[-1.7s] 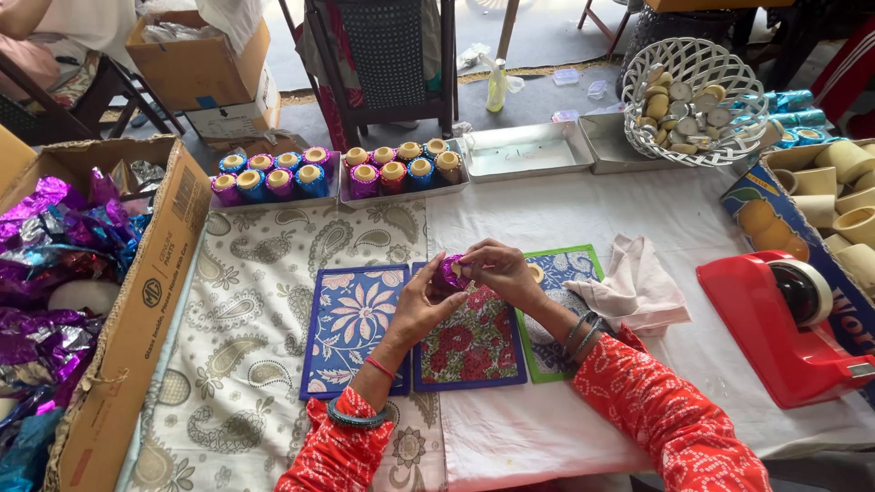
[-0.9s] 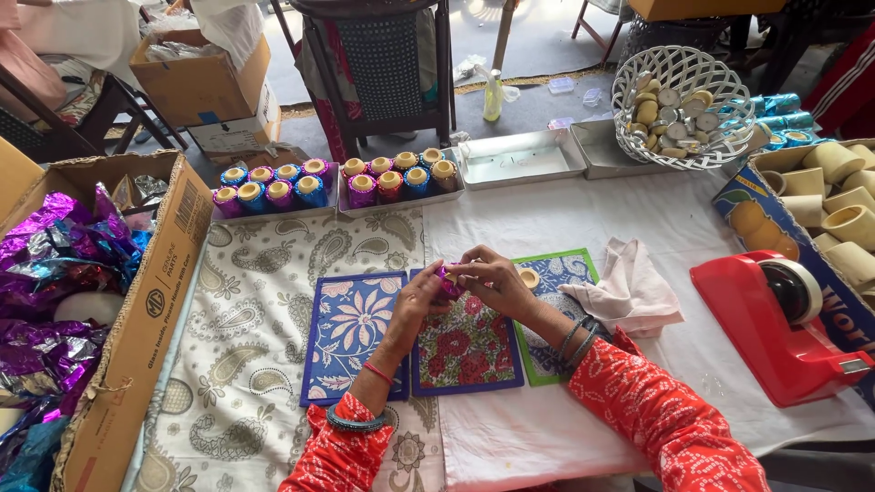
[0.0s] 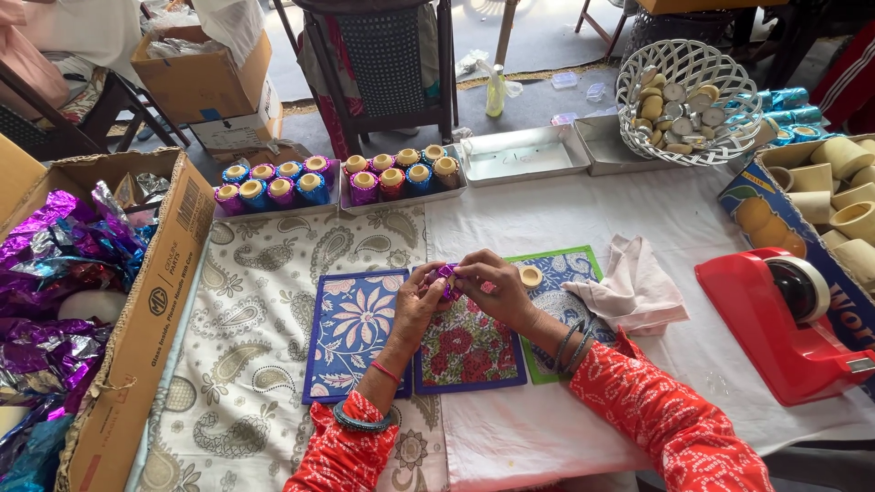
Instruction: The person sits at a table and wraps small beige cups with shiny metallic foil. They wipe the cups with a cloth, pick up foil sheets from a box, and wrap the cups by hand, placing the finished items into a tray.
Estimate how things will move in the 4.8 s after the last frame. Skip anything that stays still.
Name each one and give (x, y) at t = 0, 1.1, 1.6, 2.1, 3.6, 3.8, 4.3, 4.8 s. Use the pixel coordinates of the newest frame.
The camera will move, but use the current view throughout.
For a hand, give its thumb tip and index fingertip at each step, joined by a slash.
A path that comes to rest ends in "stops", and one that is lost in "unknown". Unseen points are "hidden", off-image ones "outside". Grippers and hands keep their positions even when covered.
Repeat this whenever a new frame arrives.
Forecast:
purple foil-wrapped cup: (443, 282) (450, 283) (455, 282) (453, 285) (453, 280) (458, 279) (462, 284) (464, 285)
piece of clear tape: hidden hidden hidden hidden (870, 359) outside (669, 328) (484, 281)
left hand: (442, 280)/(444, 263) (448, 283)/(446, 266) (452, 285)/(450, 266) (451, 285)/(449, 267) (450, 287)/(446, 266) (459, 282)/(456, 264) (461, 289)/(459, 266) (467, 291)/(462, 269)
right hand: (456, 283)/(453, 271) (463, 274)/(461, 266) (530, 296)/(529, 276) (865, 330)/(865, 327) (874, 369)/outside outside (562, 309)/(559, 304) (491, 278)/(493, 277)

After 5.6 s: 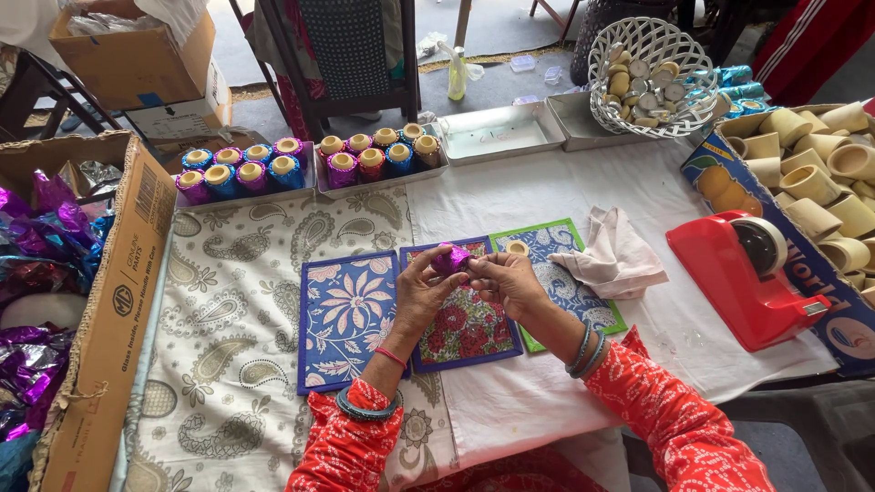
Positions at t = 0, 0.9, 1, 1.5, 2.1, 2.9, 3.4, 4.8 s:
purple foil-wrapped cup: (451, 261) (456, 263) (457, 263) (462, 267) (457, 268) (456, 266) (451, 263) (478, 248)
left hand: (466, 278)/(454, 247) (454, 268)/(448, 246) (454, 268)/(449, 248) (451, 269)/(451, 249) (448, 267)/(449, 250) (463, 280)/(455, 252) (460, 276)/(449, 249) (441, 271)/(450, 250)
right hand: (476, 261)/(476, 263) (477, 268)/(481, 274) (464, 280)/(472, 254) (461, 282)/(472, 246) (471, 276)/(470, 270) (470, 275)/(473, 269) (476, 278)/(464, 263) (482, 256)/(485, 223)

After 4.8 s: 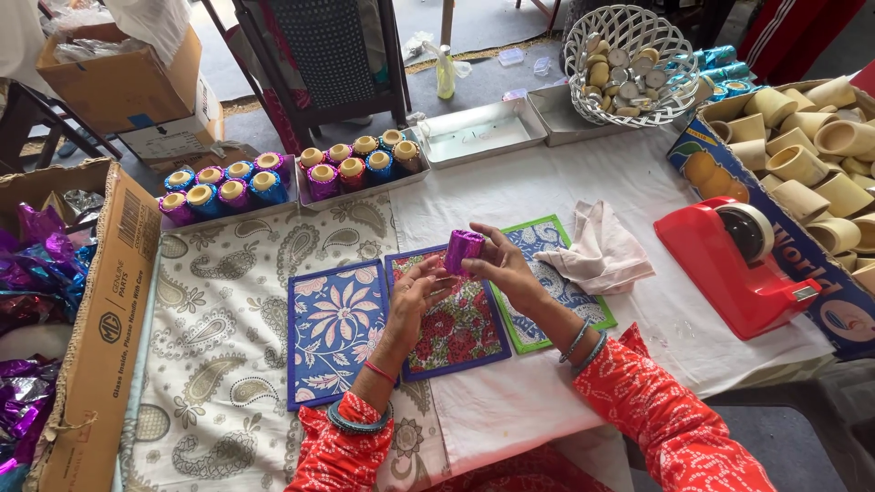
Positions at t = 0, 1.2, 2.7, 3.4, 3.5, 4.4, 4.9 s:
purple foil-wrapped cup: (463, 253) (446, 269) (464, 143) (440, 278) (440, 281) (443, 287) (442, 288)
small round beige lid: (502, 251) (502, 251) (502, 251) (493, 248) (492, 248) (439, 275) (441, 277)
left hand: (429, 278)/(437, 255) (434, 271)/(435, 257) (432, 271)/(439, 262) (460, 292)/(433, 255) (460, 297)/(438, 263) stops
right hand: (467, 261)/(470, 227) (447, 293)/(449, 266) (455, 161)/(467, 114) (455, 286)/(434, 236) (478, 269)/(471, 236) (453, 295)/(444, 271) (453, 297)/(444, 272)

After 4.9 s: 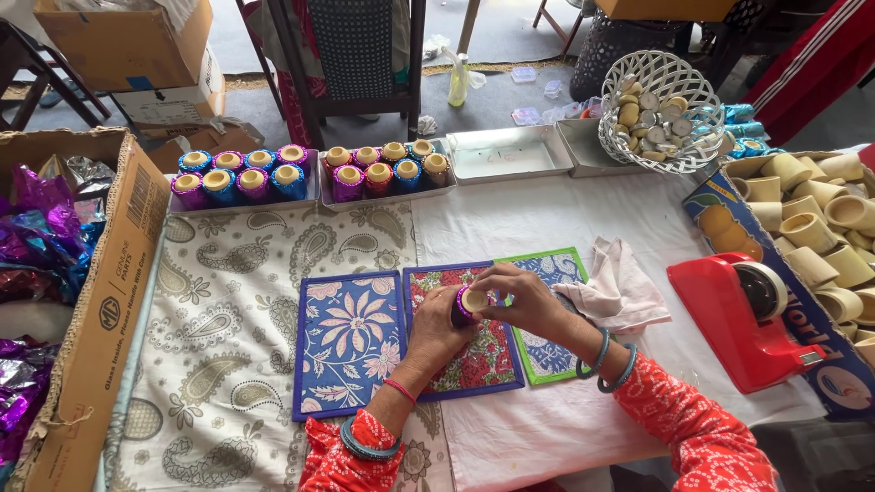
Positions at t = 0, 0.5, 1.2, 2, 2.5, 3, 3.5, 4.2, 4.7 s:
purple foil-wrapped cup: (466, 307) (465, 308) (465, 309) (466, 307) (473, 290) (486, 145) (466, 145) stops
small round beige lid: (474, 299) (473, 301) (472, 302) (471, 299) (477, 281) (489, 131) (467, 131) stops
left hand: (483, 325)/(467, 289) (482, 328)/(466, 289) (483, 328)/(467, 290) (482, 329)/(463, 290) (483, 321)/(453, 262) (470, 305)/(456, 271) (473, 309)/(463, 278) stops
right hand: (478, 319)/(471, 293) (475, 321)/(477, 305) (476, 317)/(468, 298) (499, 289)/(495, 271) (478, 311)/(477, 265) (481, 153)/(501, 116) (461, 151)/(473, 125) (458, 154)/(470, 125) (479, 152)/(467, 115)

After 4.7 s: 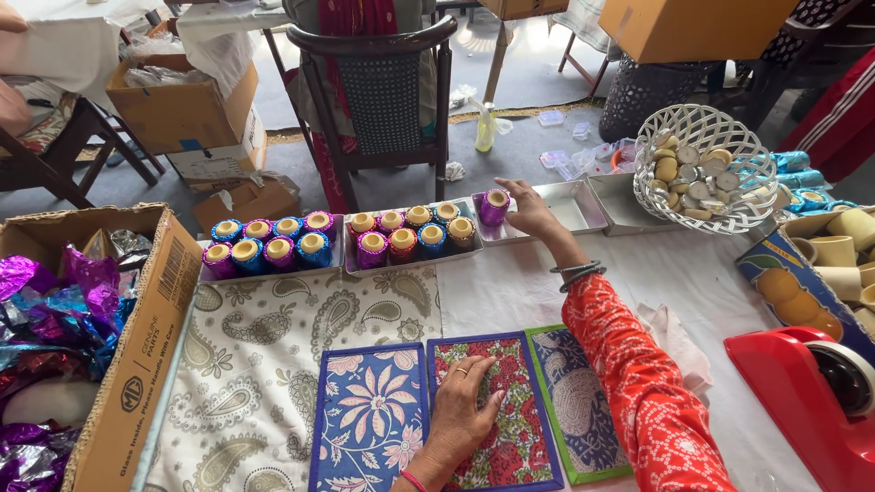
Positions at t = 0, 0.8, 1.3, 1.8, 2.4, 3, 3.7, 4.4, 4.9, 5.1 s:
pale pink cloth: (673, 344) (673, 344) (673, 344) (673, 344) (673, 344) (657, 373) (683, 373) (689, 355) (744, 378) (744, 381)
left hand: (501, 394)/(491, 358) (501, 395)/(491, 359) (500, 396)/(491, 360) (498, 397)/(490, 362) (500, 393)/(494, 359) (498, 386)/(491, 363) (503, 394)/(498, 373) (503, 395)/(501, 371) (504, 408)/(501, 379) (493, 402)/(488, 373)
right hand: (506, 215)/(494, 178) (498, 218)/(485, 190) (486, 213)/(490, 188) (499, 223)/(498, 182) (502, 216)/(508, 182) (632, 383)/(628, 333) (681, 355)/(676, 341) (671, 363)/(673, 348) (717, 400)/(739, 365) outside

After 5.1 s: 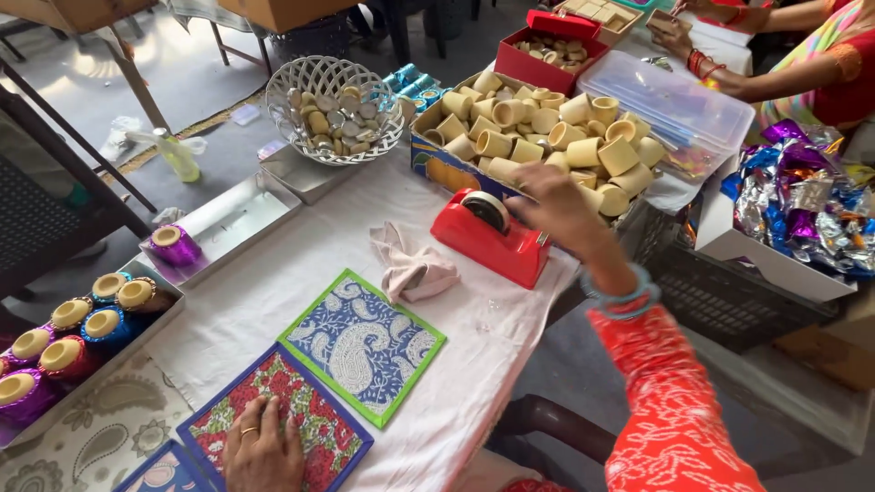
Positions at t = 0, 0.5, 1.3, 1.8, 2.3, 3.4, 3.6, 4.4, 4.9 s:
pale pink cloth: (413, 268) (413, 268) (408, 274) (254, 346) (270, 371) (267, 384) (256, 410) (281, 375) (264, 392)
bare beige cup: (589, 200) (574, 187) (230, 403) (246, 410) (235, 405) (243, 412) (234, 429) (230, 412) (222, 420)
left hand: (291, 420)/(272, 399) (298, 408)/(278, 386) (264, 400)/(232, 389) (279, 402)/(237, 398) (241, 405)/(229, 389) (216, 415)/(246, 394) (195, 420)/(251, 407) (239, 419)/(232, 390) (193, 427)/(210, 400)
right hand: (507, 204)/(507, 176) (556, 198)/(577, 163) (375, 301)/(360, 253) (282, 380)/(258, 358) (258, 400)/(257, 378) (259, 422)/(252, 389) (268, 449)/(251, 434) (261, 389)/(258, 373) (265, 430)/(258, 405)

